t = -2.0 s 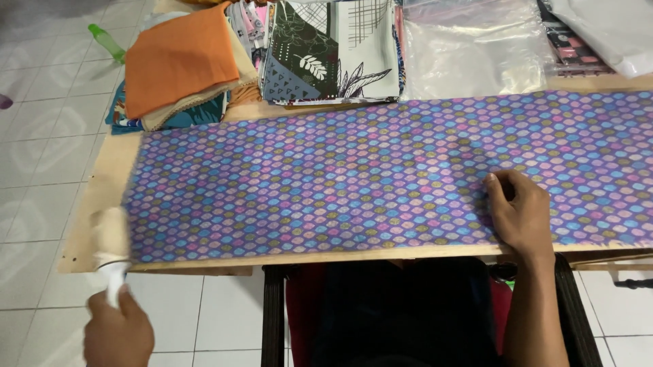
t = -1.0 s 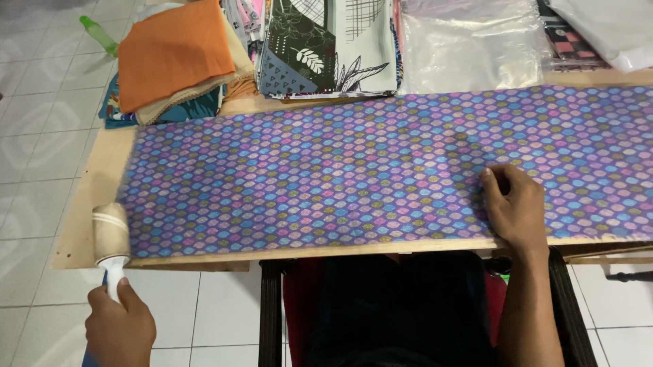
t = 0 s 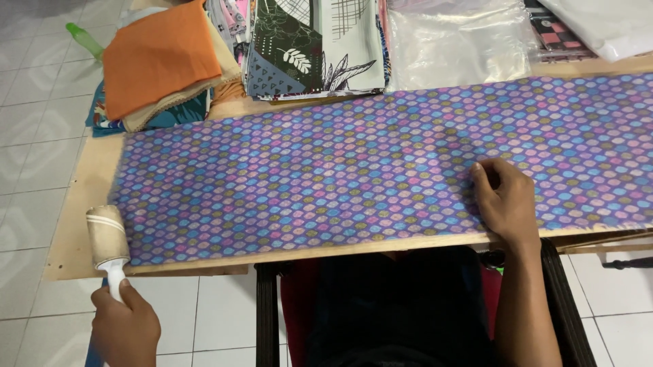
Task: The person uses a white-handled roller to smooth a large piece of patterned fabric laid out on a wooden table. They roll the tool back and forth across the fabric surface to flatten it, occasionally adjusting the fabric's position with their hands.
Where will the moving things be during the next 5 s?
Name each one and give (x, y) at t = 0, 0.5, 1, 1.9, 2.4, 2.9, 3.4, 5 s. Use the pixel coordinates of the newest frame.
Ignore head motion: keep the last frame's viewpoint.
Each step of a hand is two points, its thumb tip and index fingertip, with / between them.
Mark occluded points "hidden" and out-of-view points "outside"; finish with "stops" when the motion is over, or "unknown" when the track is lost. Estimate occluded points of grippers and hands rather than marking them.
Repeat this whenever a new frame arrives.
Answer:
white-handled lint roller: (110, 253) (113, 252) (114, 256) (112, 264) (111, 266) (109, 266) (110, 266) (82, 271)
left hand: (122, 283)/(114, 295) (127, 283)/(119, 296) (125, 288)/(113, 302) (120, 301)/(114, 309) (120, 300)/(115, 308) (117, 300)/(114, 309) (117, 300)/(115, 308) (99, 301)/(93, 317)

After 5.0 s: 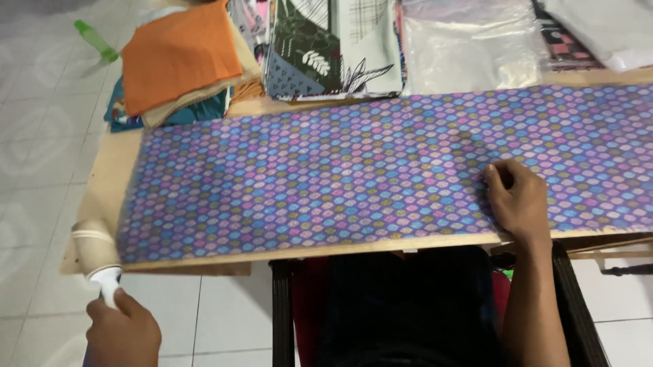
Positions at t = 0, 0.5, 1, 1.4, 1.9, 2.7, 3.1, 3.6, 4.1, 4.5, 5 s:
white-handled lint roller: (101, 262) (117, 255) (130, 248) (144, 246) (98, 258) (115, 225) (140, 228) (96, 218) (133, 181) (150, 167) (95, 171)

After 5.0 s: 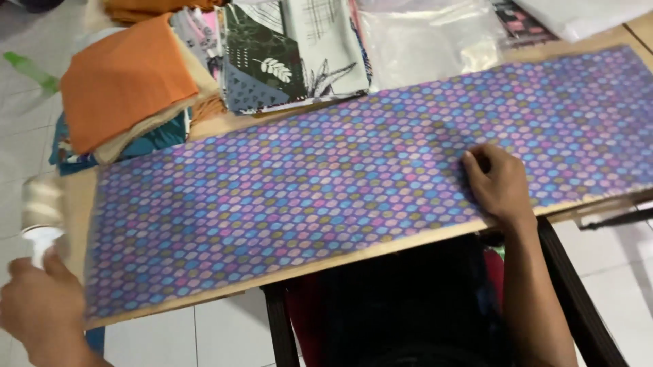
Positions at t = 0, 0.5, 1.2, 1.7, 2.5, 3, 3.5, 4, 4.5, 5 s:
white-handled lint roller: (43, 220) (90, 199) (106, 224) (384, 208) (457, 183) (480, 177) (461, 217) (466, 203) (439, 229) (544, 210)
left hand: (49, 250)/(30, 274) (84, 229)/(69, 247) (112, 268)/(107, 275) (404, 252)/(422, 252) (378, 206)/(363, 172) stops
right hand: (466, 155)/(468, 160) (465, 153)/(464, 157) (466, 151)/(466, 156) (432, 309)/(399, 275) (457, 244)/(460, 227) (515, 226)/(497, 253) (470, 283)/(474, 291) (457, 255)/(463, 240) (466, 277)/(456, 285) (573, 259)/(558, 285)

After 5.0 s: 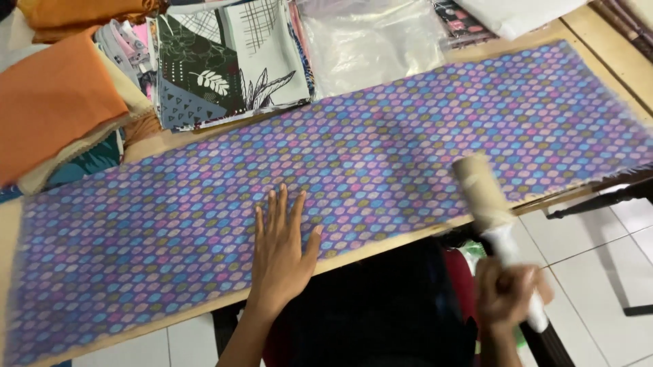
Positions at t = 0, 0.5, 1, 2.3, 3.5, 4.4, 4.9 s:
white-handled lint roller: (492, 216) (484, 198) (411, 230) (475, 200) (428, 87) (384, 126) (382, 123)
left hand: (319, 227)/(302, 190) (319, 229)/(300, 192) (318, 228)/(300, 192) (319, 230)/(301, 192) (319, 217)/(299, 177) (442, 188)/(447, 186) (446, 203)/(444, 190)
right hand: (520, 266)/(508, 293) (540, 234)/(509, 247) (448, 276)/(427, 275) (533, 238)/(498, 233) (453, 157)/(444, 146) (406, 179)/(391, 173) (405, 178)/(387, 169)

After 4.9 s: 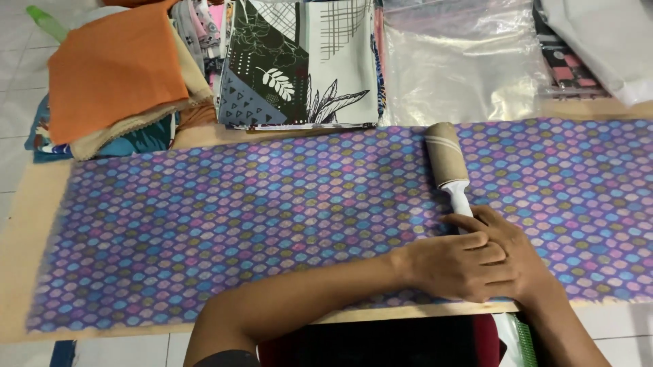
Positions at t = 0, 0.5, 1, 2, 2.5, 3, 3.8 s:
right hand: (463, 242)/(442, 223) (459, 256)/(446, 227) (456, 251)/(443, 230) (459, 247)/(446, 230) (462, 246)/(446, 230) (461, 244)/(443, 233) (460, 252)/(447, 231)

